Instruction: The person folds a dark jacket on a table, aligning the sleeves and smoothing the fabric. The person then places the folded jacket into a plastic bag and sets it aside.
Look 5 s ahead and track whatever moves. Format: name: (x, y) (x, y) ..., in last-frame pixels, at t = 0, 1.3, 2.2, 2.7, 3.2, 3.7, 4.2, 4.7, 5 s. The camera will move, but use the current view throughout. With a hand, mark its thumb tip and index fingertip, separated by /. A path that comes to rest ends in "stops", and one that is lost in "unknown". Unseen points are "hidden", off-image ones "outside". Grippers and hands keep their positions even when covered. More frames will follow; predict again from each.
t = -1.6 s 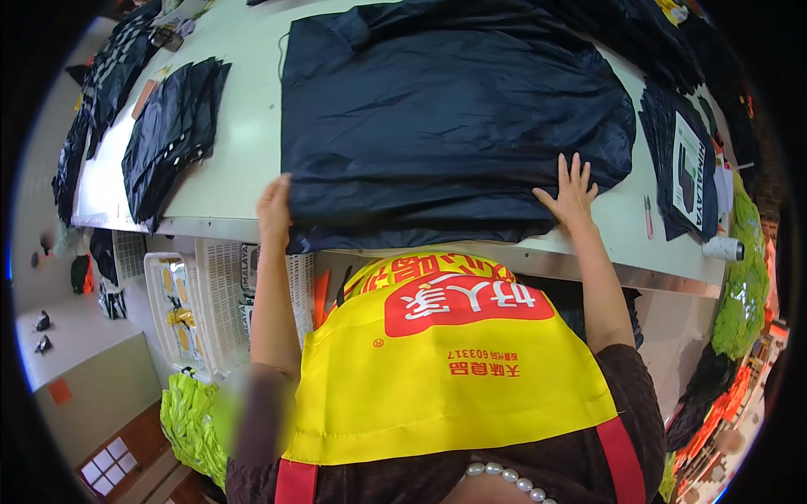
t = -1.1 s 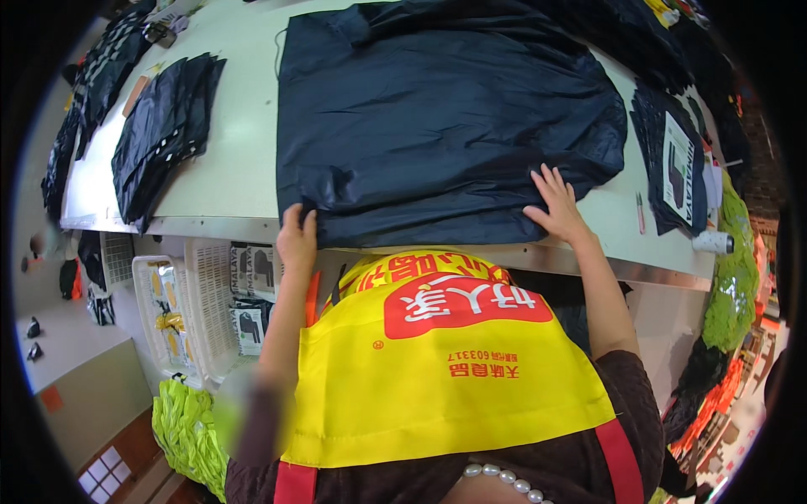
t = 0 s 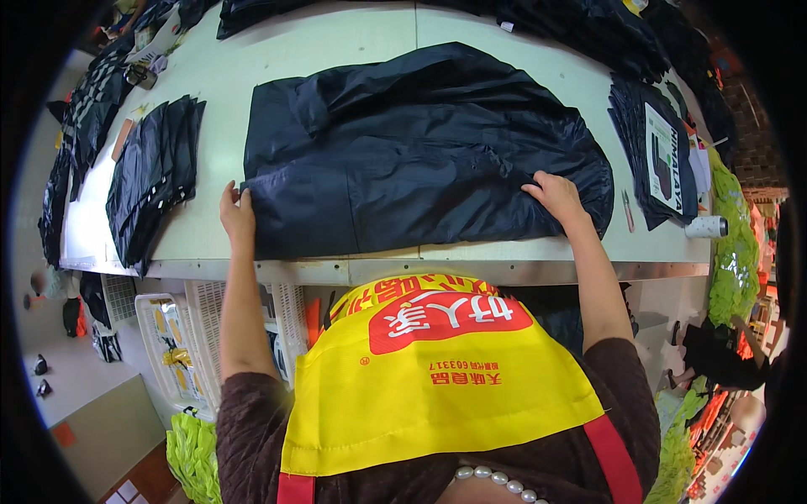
dark navy jacket: (426, 157) (416, 149) (403, 152) (424, 149) (428, 147) (429, 152) (401, 178) (387, 189) (365, 177)
left hand: (245, 191)/(234, 183) (263, 75)/(260, 74) (246, 151)/(249, 123) (240, 108)/(245, 97) (291, 112)/(291, 102) (276, 107)/(270, 97) (259, 239)/(264, 210) (249, 245)/(252, 220) (193, 120)/(182, 116)
right hand: (527, 188)/(541, 187) (545, 122)/(532, 103) (448, 100)/(466, 73) (441, 101)/(460, 75) (442, 93)/(462, 71) (463, 82)/(464, 75) (505, 212)/(486, 191) (489, 226)/(483, 209) (502, 89)/(505, 78)

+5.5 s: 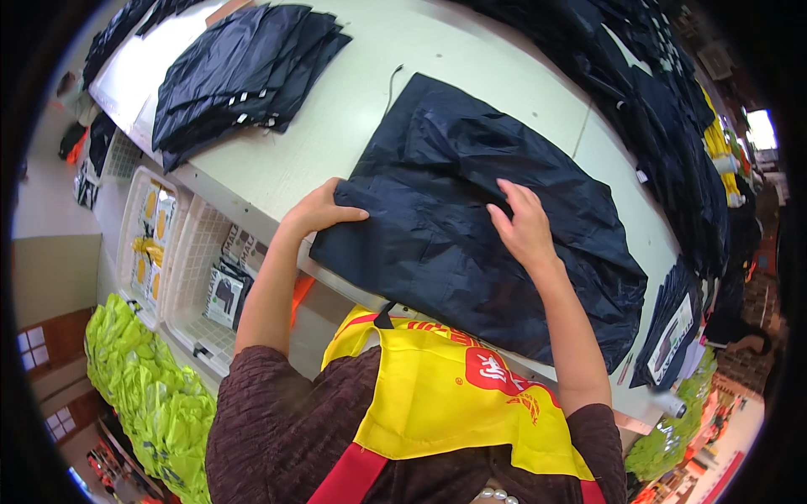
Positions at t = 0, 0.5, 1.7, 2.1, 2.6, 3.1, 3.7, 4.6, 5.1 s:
dark navy jacket: (479, 227) (482, 192) (474, 225) (478, 212) (477, 206) (461, 202) (453, 200) (486, 189) (489, 226)
left hand: (360, 209)/(345, 192) (423, 239)/(423, 229) (388, 217)/(383, 215) (389, 217)/(383, 218) (389, 222)/(382, 203) (387, 222)/(372, 192) (390, 223)/(383, 199) (366, 207)/(354, 191) (383, 94)/(359, 105)
right hand: (493, 208)/(503, 182) (421, 206)/(426, 189) (507, 114)/(513, 130) (466, 110)/(478, 126) (457, 107)/(454, 126) (446, 77)/(461, 94) (413, 100)/(456, 82) (583, 121)/(594, 115) (611, 205)/(622, 202)

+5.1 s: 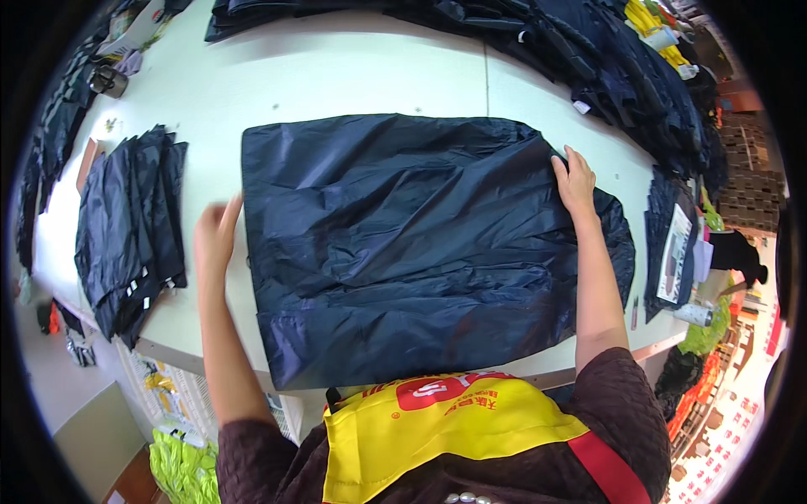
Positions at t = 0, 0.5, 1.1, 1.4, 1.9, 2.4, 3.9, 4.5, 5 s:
dark navy jacket: (429, 246) (426, 244) (445, 242) (446, 243) (435, 244) (424, 296) (456, 329) (505, 311) (486, 307)
left hand: (240, 198)/(230, 216) (240, 115)/(234, 119) (233, 89)/(247, 96) (263, 164)/(238, 139) (268, 158)/(234, 132) (220, 227)/(215, 208) (336, 344)/(341, 326) (417, 326)/(416, 306) (379, 316)/(364, 289)
right hand: (555, 160)/(566, 146) (552, 146)/(559, 151) (527, 127)/(534, 131) (503, 160)/(524, 128) (548, 176)/(563, 141) (601, 263)/(606, 257) (335, 314)/(332, 282) (385, 347)/(375, 311) (421, 296)/(409, 280)

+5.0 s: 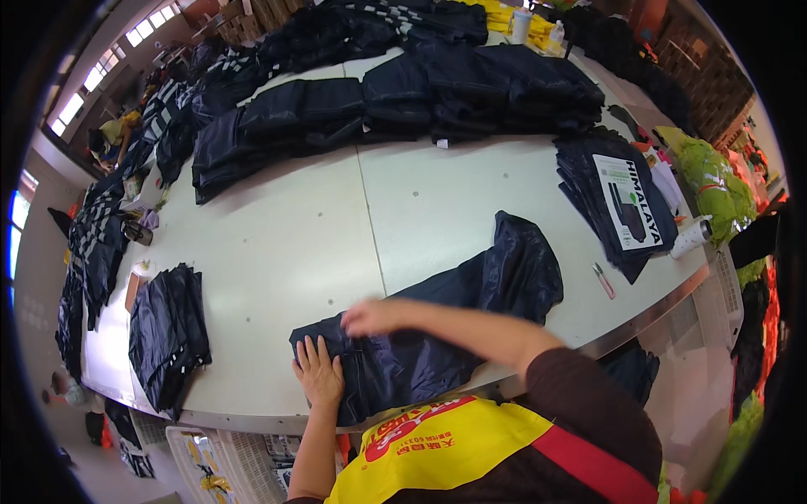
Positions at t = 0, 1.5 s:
right hand: (351, 334)/(346, 327) (450, 223)/(453, 221)

